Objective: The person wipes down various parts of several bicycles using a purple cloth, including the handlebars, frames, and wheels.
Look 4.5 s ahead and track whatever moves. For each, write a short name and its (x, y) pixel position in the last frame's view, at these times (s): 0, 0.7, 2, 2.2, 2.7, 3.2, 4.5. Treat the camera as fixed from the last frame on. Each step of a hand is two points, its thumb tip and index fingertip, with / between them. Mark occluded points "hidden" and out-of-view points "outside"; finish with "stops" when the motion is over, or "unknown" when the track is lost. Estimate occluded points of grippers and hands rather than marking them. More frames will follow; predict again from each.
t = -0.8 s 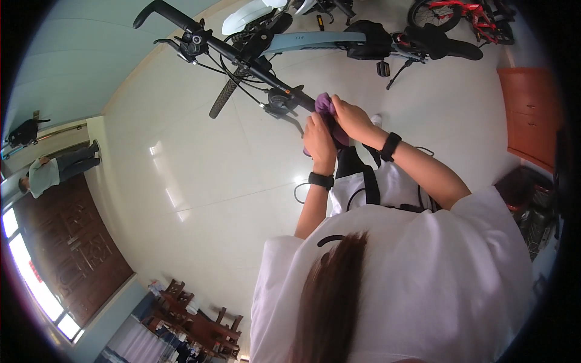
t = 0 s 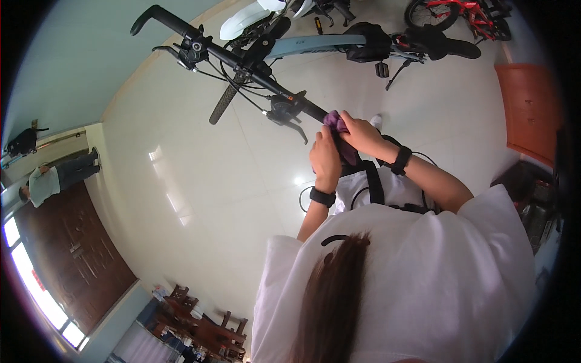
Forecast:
purple cloth: (338, 130) (317, 128) (379, 97) (378, 87) (363, 52) (380, 86) (330, 69)
left hand: (329, 139)/(325, 132) (313, 133)/(310, 132) (369, 112)/(365, 103) (375, 95)/(367, 85) (359, 55)/(358, 45) (379, 90)/(379, 85) (349, 81)/(344, 81)
right hand: (340, 133)/(339, 114) (324, 132)/(324, 116) (391, 87)/(385, 85) (387, 94)/(381, 79) (374, 105)/(372, 94) (395, 95)/(393, 90) (371, 109)/(370, 107)

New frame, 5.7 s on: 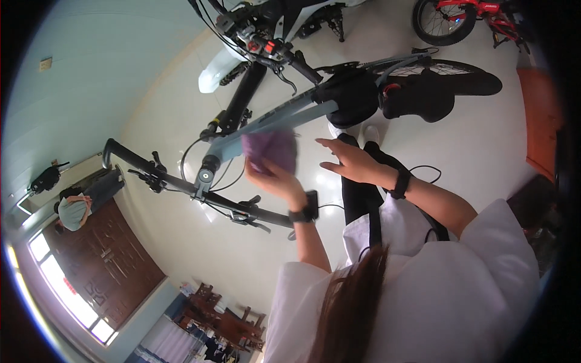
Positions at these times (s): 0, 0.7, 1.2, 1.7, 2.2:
purple cloth: (270, 150) (329, 105) (347, 177) (272, 197) (290, 191)
left hand: (266, 159)/(250, 157) (333, 112)/(330, 103) (358, 183)/(346, 170) (280, 219)/(267, 209) (296, 214)/(286, 204)
right hand: (325, 169)/(320, 144) (375, 172)/(372, 148) (353, 196)/(356, 187) (289, 208)/(282, 203) (304, 204)/(301, 200)

